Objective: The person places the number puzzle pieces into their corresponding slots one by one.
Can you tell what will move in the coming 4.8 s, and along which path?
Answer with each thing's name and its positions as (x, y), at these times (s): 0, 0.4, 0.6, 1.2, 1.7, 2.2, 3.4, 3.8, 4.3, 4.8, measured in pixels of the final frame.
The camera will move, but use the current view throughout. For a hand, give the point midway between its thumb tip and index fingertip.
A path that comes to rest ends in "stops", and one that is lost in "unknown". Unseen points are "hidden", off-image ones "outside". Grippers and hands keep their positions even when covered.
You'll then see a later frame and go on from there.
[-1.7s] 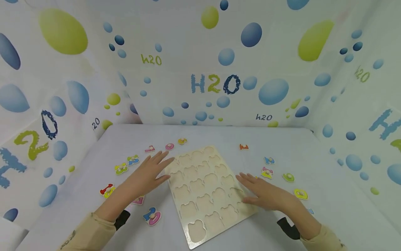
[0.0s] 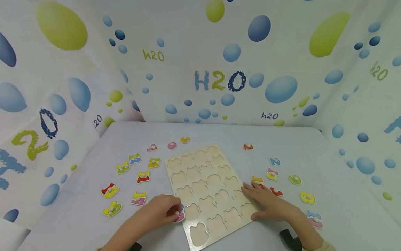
blue and pink number 20 piece: (179, 213) (196, 232) (200, 235) (201, 237) (199, 233) stops
yellow and pink number piece: (138, 199) (138, 199) (138, 199) (138, 199) (138, 199) (138, 199) (138, 199) (141, 199) (172, 191) (181, 176)
left hand: (173, 215) (191, 231) (193, 234) (196, 236) (197, 225) (196, 232) (138, 197) (138, 200) (165, 193) (175, 177)

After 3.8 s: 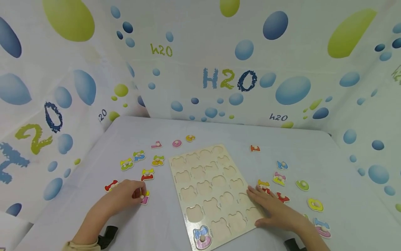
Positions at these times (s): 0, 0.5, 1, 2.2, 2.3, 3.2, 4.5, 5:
yellow and pink number piece: (143, 197) (175, 192) (185, 176) stops
yellow and green number piece: (115, 207) (115, 207) (115, 207) (115, 207) (115, 207) (164, 199) (195, 213) (196, 213)
left hand: (141, 199) (168, 193) (179, 177) (121, 196) (114, 199) (160, 199) (191, 213) (190, 213)

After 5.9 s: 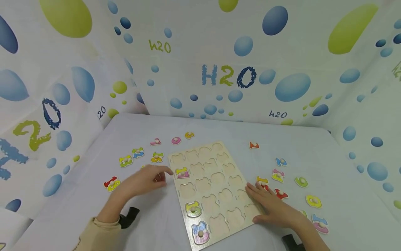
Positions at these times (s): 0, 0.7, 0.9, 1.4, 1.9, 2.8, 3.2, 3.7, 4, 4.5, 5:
yellow and red number 12 piece: (147, 171) (148, 171) (158, 161) (192, 154) stops
red and yellow number 18 piece: (112, 183) (112, 183) (112, 183) (112, 183) (112, 183) (112, 183) (112, 185) (154, 183) (185, 190) stops
left hand: (165, 181) (145, 170) (155, 160) (187, 153) (188, 155) (112, 179) (110, 184) (150, 183) (179, 189) (182, 192) (182, 188)

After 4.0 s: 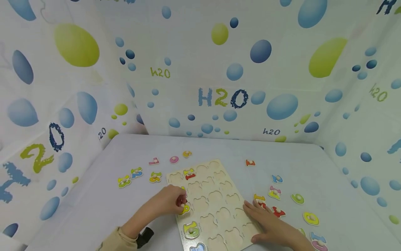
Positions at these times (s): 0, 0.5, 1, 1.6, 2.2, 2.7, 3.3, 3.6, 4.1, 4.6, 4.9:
green and orange number piece: (155, 177) (155, 177) (155, 177) (155, 177) (165, 174) (177, 177) stops
yellow and green number piece: (124, 181) (124, 181) (124, 181) (124, 181) (124, 181) (124, 181) (124, 181) (124, 181) (125, 181) (128, 181) (135, 182)
left hand: (177, 206) (181, 210) (180, 205) (152, 176) (161, 174) (172, 177) (170, 177) (143, 173) (121, 181) (123, 182) (132, 182)

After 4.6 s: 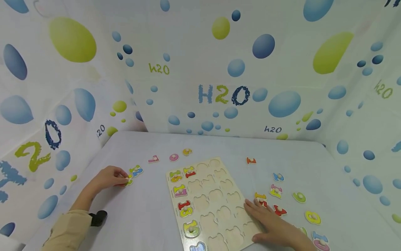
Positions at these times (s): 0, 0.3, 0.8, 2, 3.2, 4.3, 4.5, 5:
yellow and green number piece: (127, 180) (134, 181) (195, 195) (201, 202) stops
yellow and blue number piece: (135, 171) (135, 171) (135, 171) (135, 171) hidden (195, 186) stops
left hand: (122, 181) (131, 181) (188, 192) (174, 181) unknown

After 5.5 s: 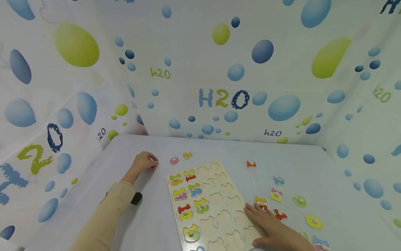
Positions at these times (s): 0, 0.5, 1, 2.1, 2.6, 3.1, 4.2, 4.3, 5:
small angular pink number piece: (154, 162) (156, 165) (184, 165) (208, 184) stops
round pink number 0 piece: (174, 160) (174, 160) (174, 160) (174, 160) (175, 160) (175, 160) (215, 166) stops
left hand: (152, 163) (153, 165) (182, 167) (208, 183) (176, 157) (170, 160) (210, 165) (210, 165) (184, 153)

